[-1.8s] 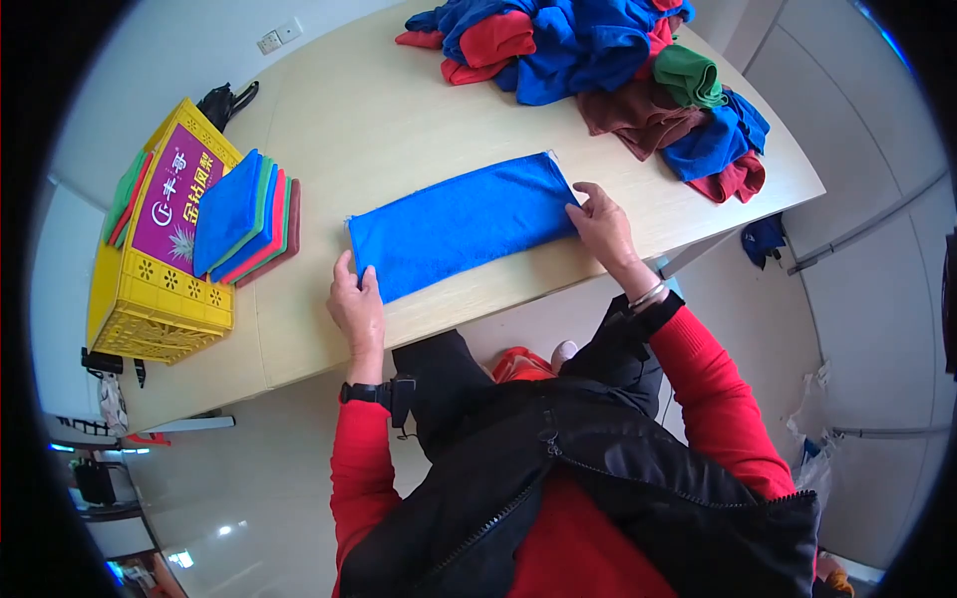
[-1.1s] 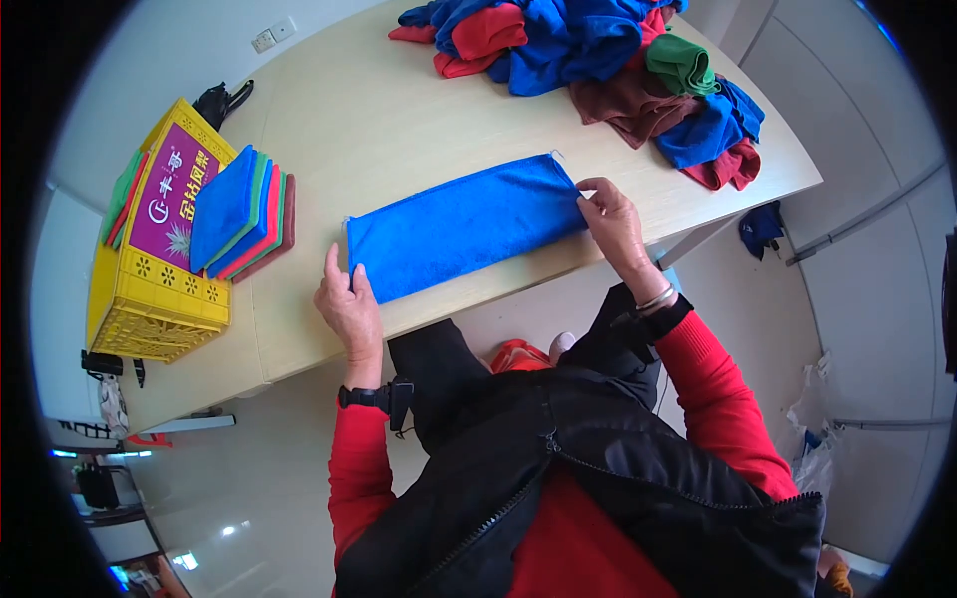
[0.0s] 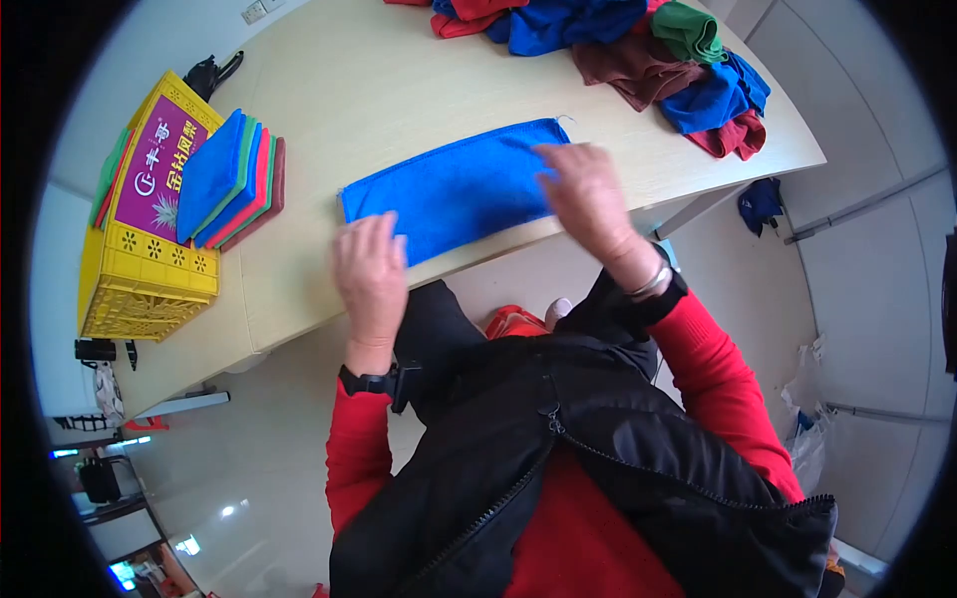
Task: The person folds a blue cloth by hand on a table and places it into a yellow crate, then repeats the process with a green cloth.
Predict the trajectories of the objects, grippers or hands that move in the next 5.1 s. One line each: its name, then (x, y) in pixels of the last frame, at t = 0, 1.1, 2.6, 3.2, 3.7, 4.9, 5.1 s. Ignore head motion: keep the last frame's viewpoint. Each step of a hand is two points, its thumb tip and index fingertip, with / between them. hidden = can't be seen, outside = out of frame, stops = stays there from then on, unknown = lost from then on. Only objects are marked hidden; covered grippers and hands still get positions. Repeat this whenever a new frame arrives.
left hand: (398, 240)/(383, 208) (409, 280)/(409, 250) (448, 201)/(426, 166) (447, 210)/(427, 169) (519, 261)/(522, 208) (416, 228)/(395, 195) (417, 220)/(396, 187)
right hand: (542, 182)/(539, 152) (546, 243)/(533, 213) (474, 183)/(473, 143) (514, 168)/(516, 131) (504, 171)/(506, 136) (547, 161)/(552, 127) (524, 163)/(530, 125)

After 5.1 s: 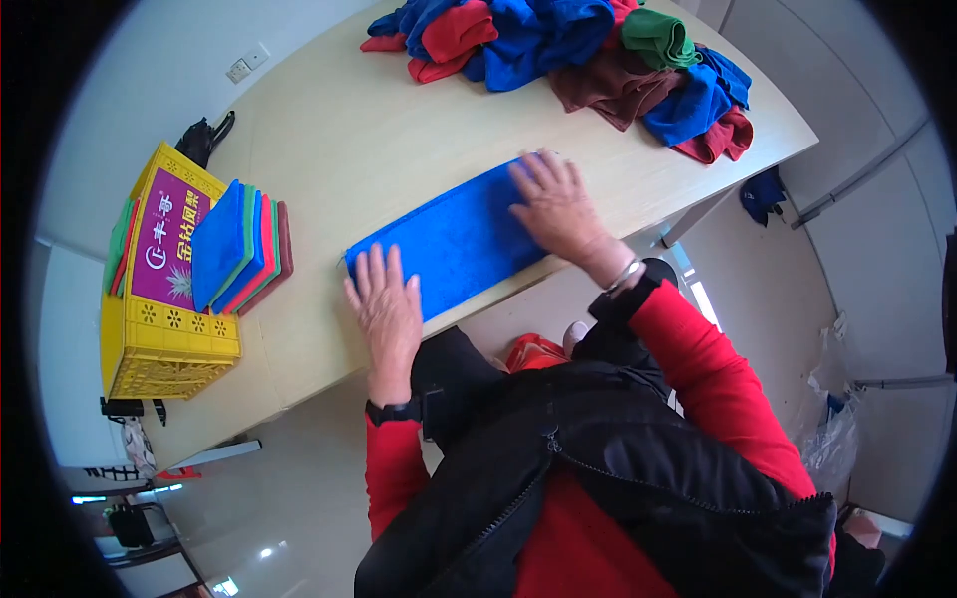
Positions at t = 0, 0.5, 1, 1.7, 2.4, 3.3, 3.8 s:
blue cloth: (461, 244) (461, 244) (461, 244) (461, 244) (429, 257) (471, 221) (478, 219)
left hand: (419, 277)/(394, 247) (410, 251)/(386, 225) (383, 267)/(352, 247) (381, 278)/(356, 288) (334, 267)/(330, 247) (474, 176)/(463, 184) (502, 180)/(487, 197)
right hand: (513, 208)/(514, 169) (486, 203)/(486, 169) (538, 183)/(548, 148) (437, 262)/(434, 218) (422, 249)/(417, 213) (473, 328)/(457, 295) (483, 333)/(467, 305)

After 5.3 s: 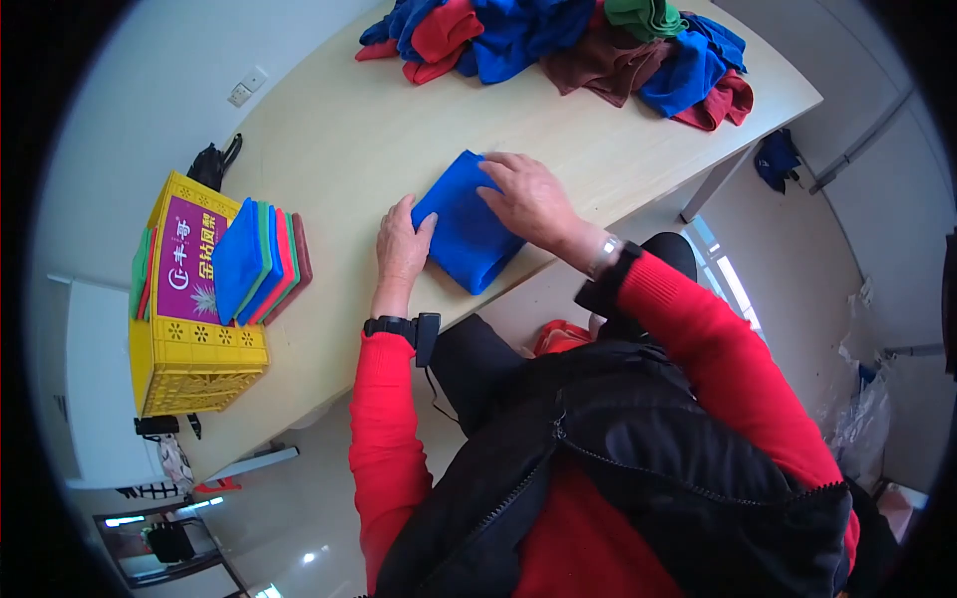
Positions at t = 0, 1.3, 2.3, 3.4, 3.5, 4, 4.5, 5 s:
left hand: (429, 214)/(408, 194) (497, 189)/(480, 159) (502, 186)/(486, 156) (412, 237)/(388, 222) (422, 247)/(398, 227) (439, 256)/(415, 234) (433, 223)/(414, 199) (413, 189)/(407, 192)
right hand: (480, 198)/(479, 172) (538, 208)/(530, 194) (557, 264)/(533, 251) (481, 208)/(485, 169) (471, 216)/(472, 176) (480, 229)/(475, 190) (453, 227)/(450, 186) (456, 228)/(453, 187)

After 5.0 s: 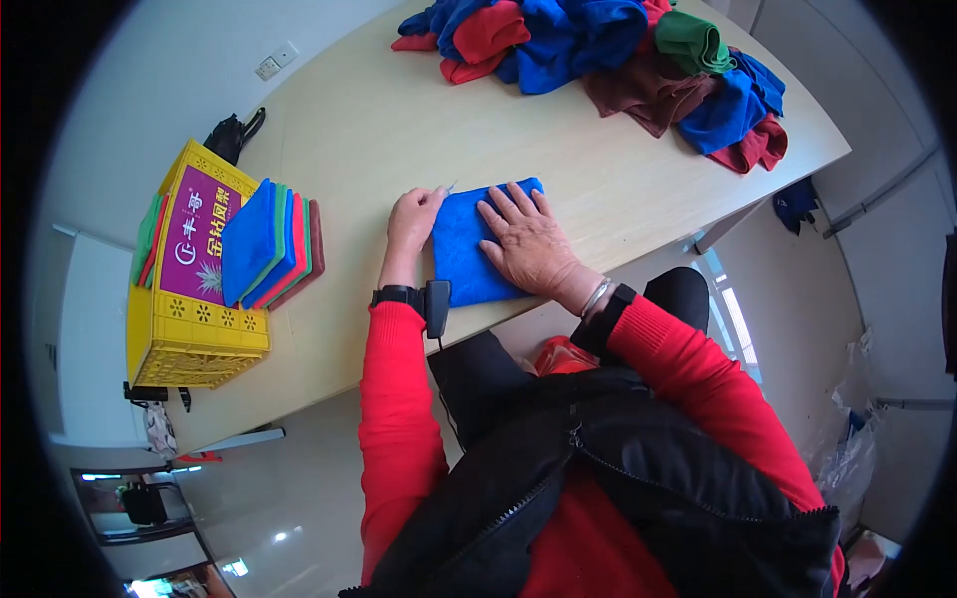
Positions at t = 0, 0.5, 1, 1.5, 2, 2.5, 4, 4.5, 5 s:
left hand: (442, 194)/(434, 196) (439, 222)/(431, 229) (437, 213)/(423, 217) (447, 244)/(441, 230) (494, 231)/(476, 200) (479, 223)/(453, 192) (517, 270)/(497, 235) (516, 270)/(496, 235) (478, 266)/(462, 239)
right hand: (484, 243)/(485, 201) (484, 245)/(487, 203) (475, 247)/(471, 204) (481, 236)/(487, 192) (493, 239)/(497, 195) (504, 237)/(500, 201) unknown

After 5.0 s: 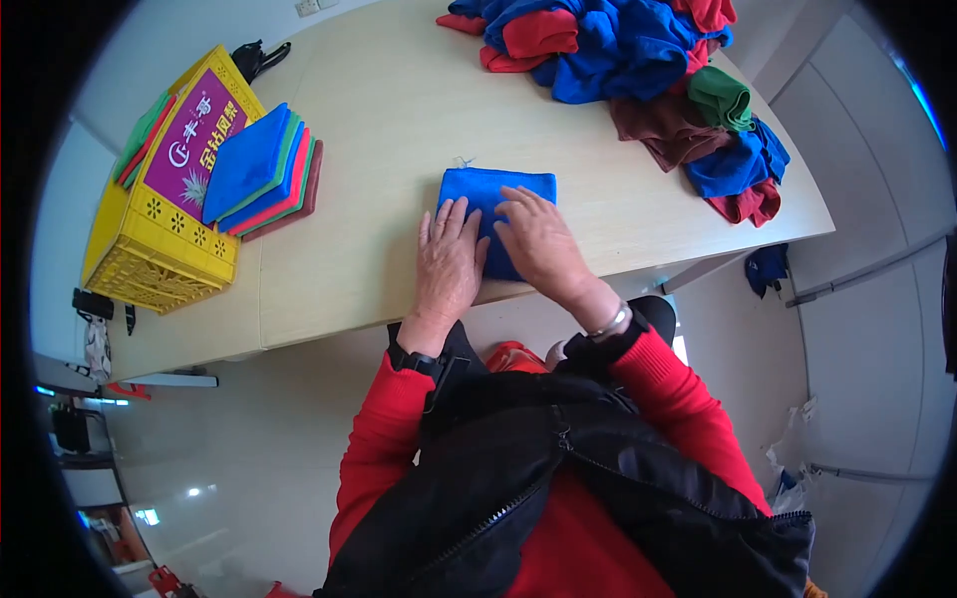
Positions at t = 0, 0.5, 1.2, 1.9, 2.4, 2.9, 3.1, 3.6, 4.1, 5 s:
left hand: (483, 240)/(473, 210) (486, 238)/(480, 203) (491, 216)/(484, 184) (498, 209)/(491, 177) (500, 238)/(485, 207) (500, 229)/(487, 196) (495, 230)/(482, 197) (490, 235)/(477, 198) (508, 217)/(502, 186) (518, 249)/(495, 207)
right hand: (501, 225)/(504, 204) (492, 221)/(518, 179) (512, 213)/(538, 171) (509, 213)/(529, 181) (511, 234)/(513, 203) (499, 216)/(506, 183) (498, 216)/(514, 178) (508, 206)/(534, 170) (510, 205)/(521, 172) (503, 207)/(507, 171)

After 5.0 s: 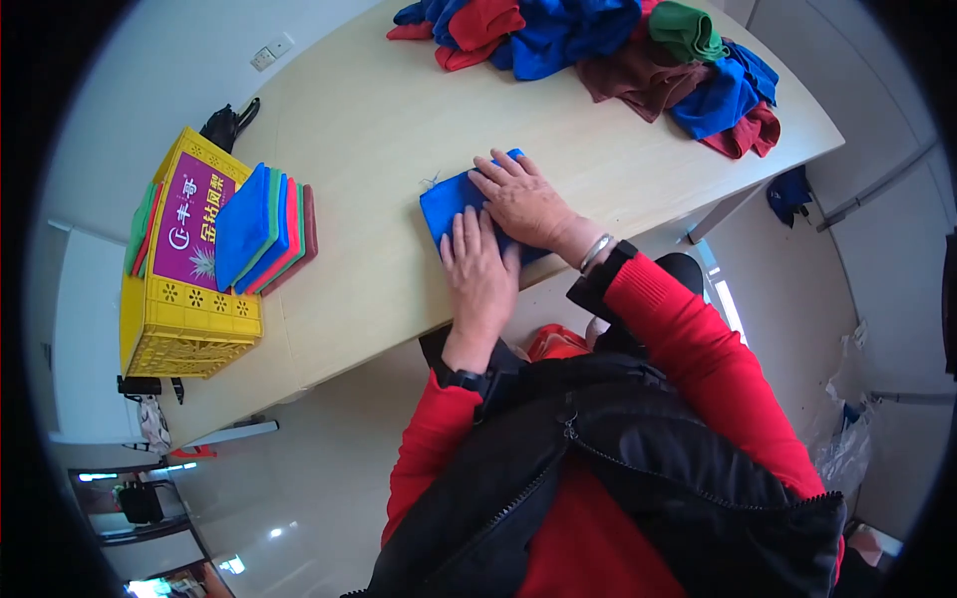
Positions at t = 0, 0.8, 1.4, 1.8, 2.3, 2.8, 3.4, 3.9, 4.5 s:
left hand: (509, 243)/(475, 209) (458, 218)/(435, 188) (470, 224)/(447, 194) (450, 225)/(429, 201) (454, 218)/(434, 196) (458, 218)/(439, 196) (490, 199)/(457, 176) (483, 201)/(451, 175) (476, 228)/(450, 201)
right hand: (484, 205)/(480, 169) (503, 210)/(510, 181) unknown

